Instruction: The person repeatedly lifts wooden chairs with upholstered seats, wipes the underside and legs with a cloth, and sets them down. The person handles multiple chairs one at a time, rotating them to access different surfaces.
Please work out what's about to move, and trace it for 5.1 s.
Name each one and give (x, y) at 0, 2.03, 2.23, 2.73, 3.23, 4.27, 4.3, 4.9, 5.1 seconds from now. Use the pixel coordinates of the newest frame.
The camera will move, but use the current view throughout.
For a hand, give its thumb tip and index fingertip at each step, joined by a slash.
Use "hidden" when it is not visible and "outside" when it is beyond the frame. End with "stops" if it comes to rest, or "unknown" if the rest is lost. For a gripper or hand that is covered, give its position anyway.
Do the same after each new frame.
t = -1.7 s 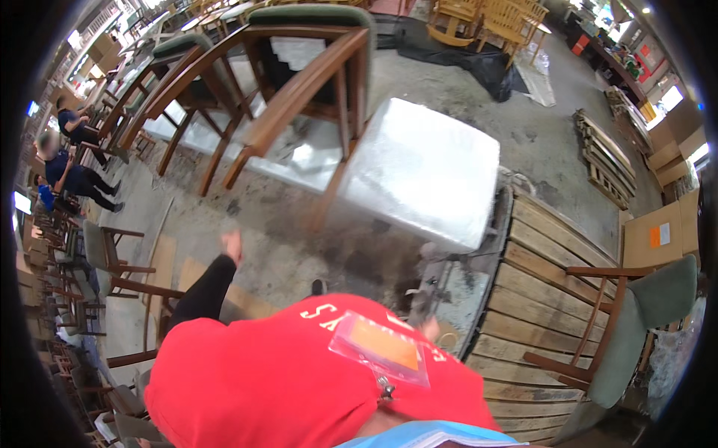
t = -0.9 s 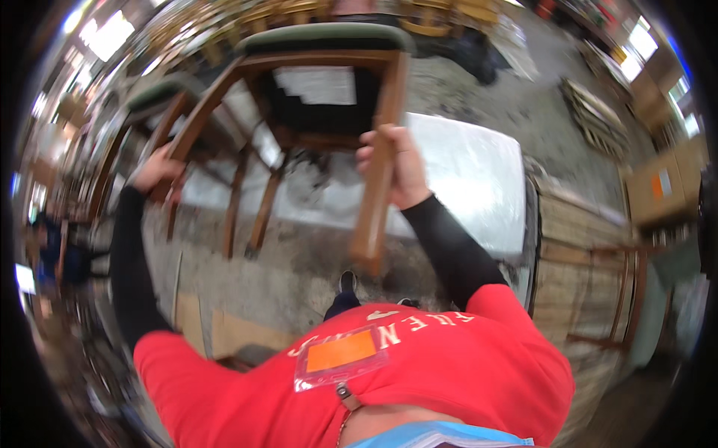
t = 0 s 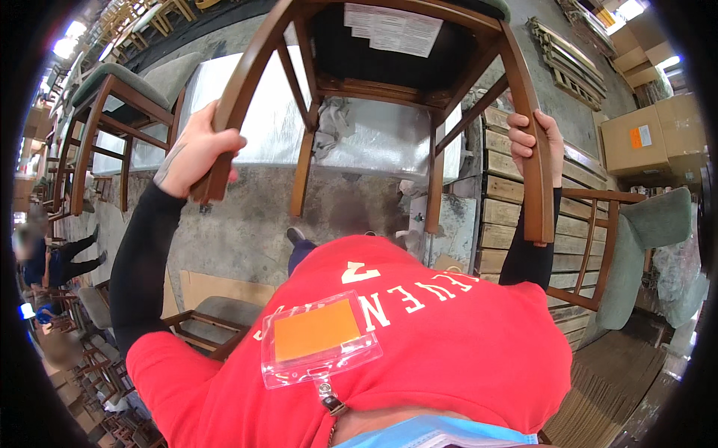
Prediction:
wooden chair with green upholstered seat: (384, 78) (303, 58) stops
wooden chair with green upholstered seat: (126, 125) (126, 125) (131, 110) (121, 119) (172, 105) (178, 95) (183, 89) (148, 86) (146, 87)
grey wiping cloth: (333, 125) (119, 179) (75, 177) (79, 164) (120, 135) (156, 96) (172, 95) (255, 26) (250, 28)
left hand: (241, 138)/(238, 114) (56, 190)/(63, 193) (57, 197)/(51, 199) (64, 200)/(66, 198) (83, 200)/(84, 194) (102, 170)/(108, 154) (103, 169)/(109, 155) (97, 179)/(96, 170) (100, 172)/(96, 166)
right hand: (538, 107)/(508, 93) (175, 185)/(170, 159) (123, 175)/(115, 167) (108, 152)/(108, 153) (167, 112)/(165, 122) (137, 117)/(138, 90) (139, 99)/(136, 72) (257, 17)/outside (258, 23)/(284, 9)

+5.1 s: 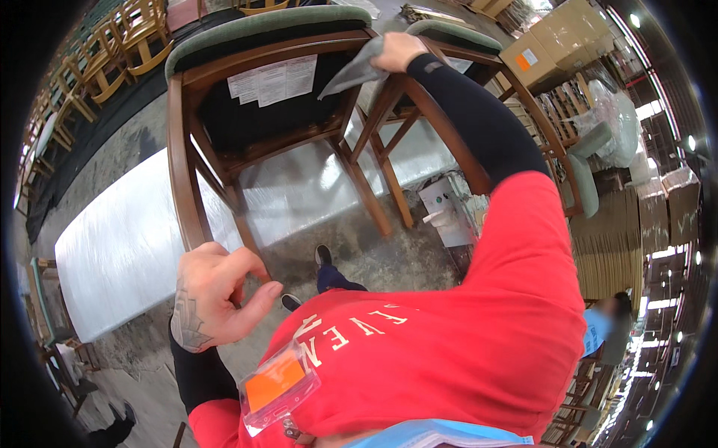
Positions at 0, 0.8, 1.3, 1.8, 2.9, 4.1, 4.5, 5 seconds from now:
wooden chair with green upholstered seat: (280, 129) (265, 121) (265, 121) (268, 127) (279, 138) (280, 126) (268, 132) (288, 123)
grey wiping cloth: (359, 67) (358, 69) (383, 84) (436, 160) (169, 214) (215, 196) (212, 209) (210, 207)
left hand: (273, 286)/(256, 284) outside/(445, 410) (409, 363)/(442, 316) (202, 279)/(193, 207) (149, 291)/(129, 244) (301, 356)/(269, 296) (301, 341)/(269, 296) (298, 337)/(260, 308)
right hand: (373, 62)/(387, 52) (373, 65)/(386, 41) (381, 77)/(388, 48) (438, 149)/(433, 94) (169, 263)/(162, 247) (199, 204)/(197, 190) (214, 187)/(206, 190) (206, 204)/(209, 195)

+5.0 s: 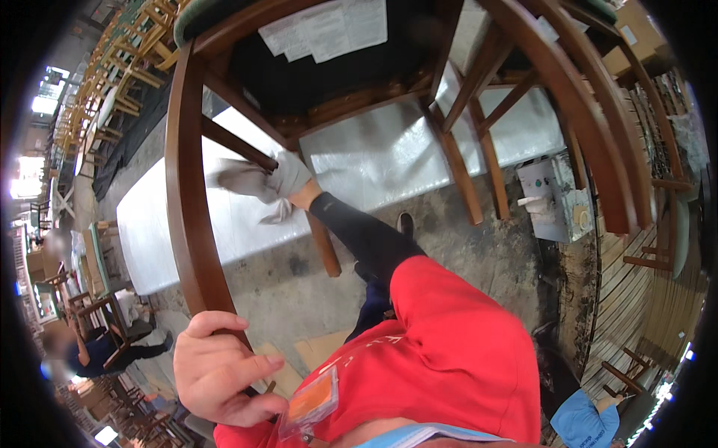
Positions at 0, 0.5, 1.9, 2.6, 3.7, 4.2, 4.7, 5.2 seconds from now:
wooden chair with green upholstered seat: (342, 90) (345, 77) (358, 75) (332, 70) (328, 76) (327, 81) (331, 68) (316, 84)
grey wiping cloth: (269, 181) (463, 68) (382, 36) (388, 27) (246, 60) (230, 55) (207, 75) (271, 115)
left hand: (303, 413)/(272, 362) (298, 402)/(269, 360) (221, 302)/(179, 215) (216, 313)/(191, 221) (225, 298)/(223, 214) (225, 309)/(225, 231) (229, 287)/(225, 211) (212, 301)/(222, 235)
right hand: (264, 179)/(269, 168) (447, 65)/(453, 57) (376, 32)/(392, 22) (361, 8)/outside (223, 54)/(222, 35) (218, 20)/(221, 4) (202, 94)/(192, 59) (258, 151)/(248, 146)

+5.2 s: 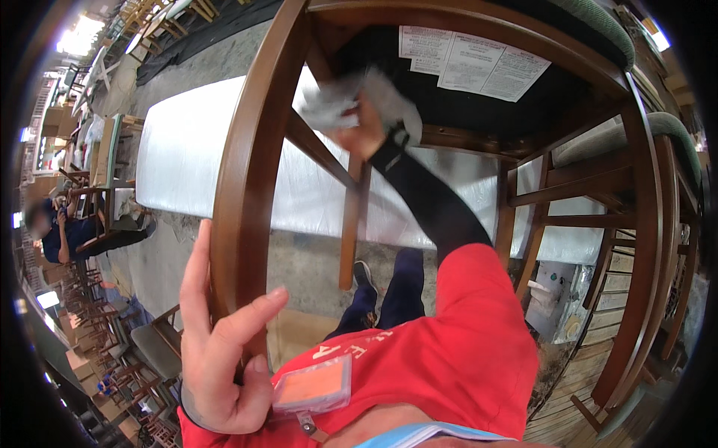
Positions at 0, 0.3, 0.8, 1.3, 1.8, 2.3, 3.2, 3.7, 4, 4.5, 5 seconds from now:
wooden chair with green upholstered seat: (443, 123) (420, 130) (438, 132) (437, 133) (420, 127) (430, 129) (464, 132) (462, 133) (465, 134) (469, 142) (473, 145)
grey wiping cloth: (359, 103) (349, 53) (370, 126) (382, 133) (522, 131) (400, 128) (488, 140) (495, 156) (485, 161) (509, 145) (496, 154)
left hand: (240, 352)/(278, 298) (257, 357)/(269, 302) (266, 363)/(263, 299) (241, 351)/(271, 305) (255, 350)/(257, 290) (249, 343)/(260, 290) (241, 351)/(253, 296) (239, 347)/(252, 297) (257, 358)/(243, 282) (254, 352)/(241, 279) (258, 351)/(247, 276)
right hand: (328, 136)/(319, 123) (296, 103)/(280, 93) (340, 148)/(329, 134) (366, 149)/(371, 137) (530, 132)/(554, 140) (365, 136)/(383, 123) (461, 147)/(494, 140) (495, 157)/(512, 136) (487, 168)/(506, 151) (500, 146)/(511, 150) (492, 149)/(493, 155)

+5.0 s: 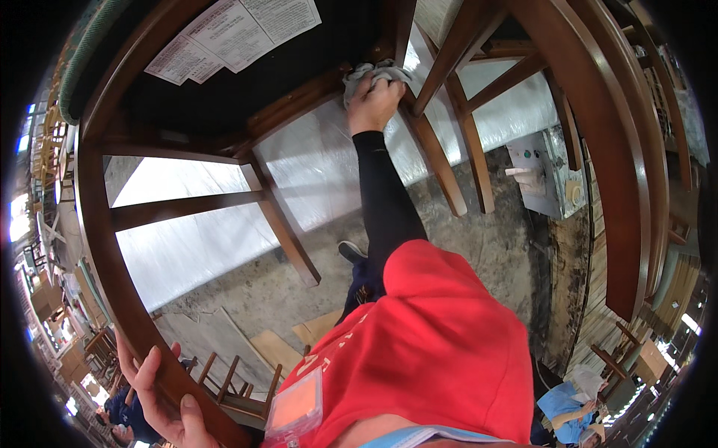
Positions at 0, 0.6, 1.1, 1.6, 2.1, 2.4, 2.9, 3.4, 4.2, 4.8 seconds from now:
wooden chair with green upholstered seat: (280, 103) (275, 104) (274, 100) (213, 140) (149, 225) (141, 236) (150, 215) (168, 167) (233, 118) (246, 108)
grey wiping cloth: (372, 77) (361, 73) (375, 76) (295, 131) (240, 155) (240, 157) (253, 151) (241, 147) (153, 156) (153, 149)
left hand: (186, 396)/(150, 347) (184, 394)/(148, 346) (186, 402)/(145, 345) (196, 404)/(169, 357) (196, 406)/(170, 357) (193, 403)/(168, 358) (192, 401)/(170, 359) (197, 402)/(171, 357) (199, 401)/(171, 351) (199, 401)/(168, 350)
right hand: (365, 75)/(372, 79) (360, 73)/(367, 74) (377, 70)/(381, 74) (285, 138)/(286, 132) (250, 151)/(237, 149) (252, 154)/(240, 152) (260, 153)/(244, 140) (241, 153)/(232, 142) (150, 129)/(156, 132) (141, 134)/(151, 139)

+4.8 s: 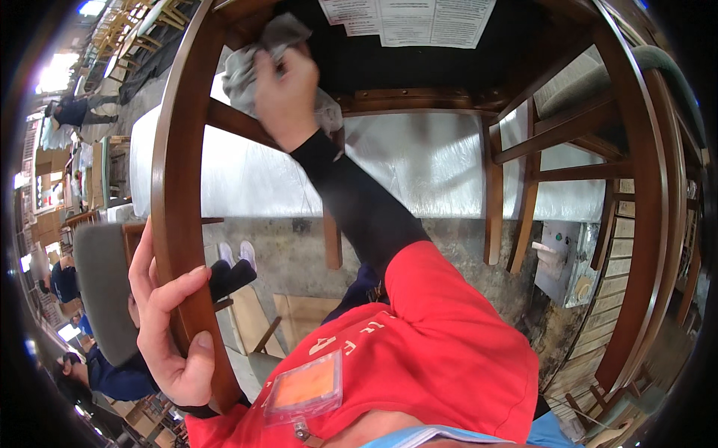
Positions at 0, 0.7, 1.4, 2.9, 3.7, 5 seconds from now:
wooden chair with green upholstered seat: (404, 90) (376, 97) (411, 86) (417, 82) (406, 78) (466, 139)
grey wiping cloth: (264, 69) (267, 59) (288, 42) (513, 56) (448, 31) (397, 153)
left hand: (205, 345)/(197, 279) (211, 350)/(201, 271) (204, 345)/(198, 279) (194, 339)/(179, 269) (192, 337)/(186, 270) (195, 297)/(189, 241)
right hand: (261, 48)/(267, 59) (249, 66)/(248, 48) (302, 37)/(299, 20) (511, 48)/(515, 44) (518, 35)/(503, 25) (391, 166)/(397, 145)

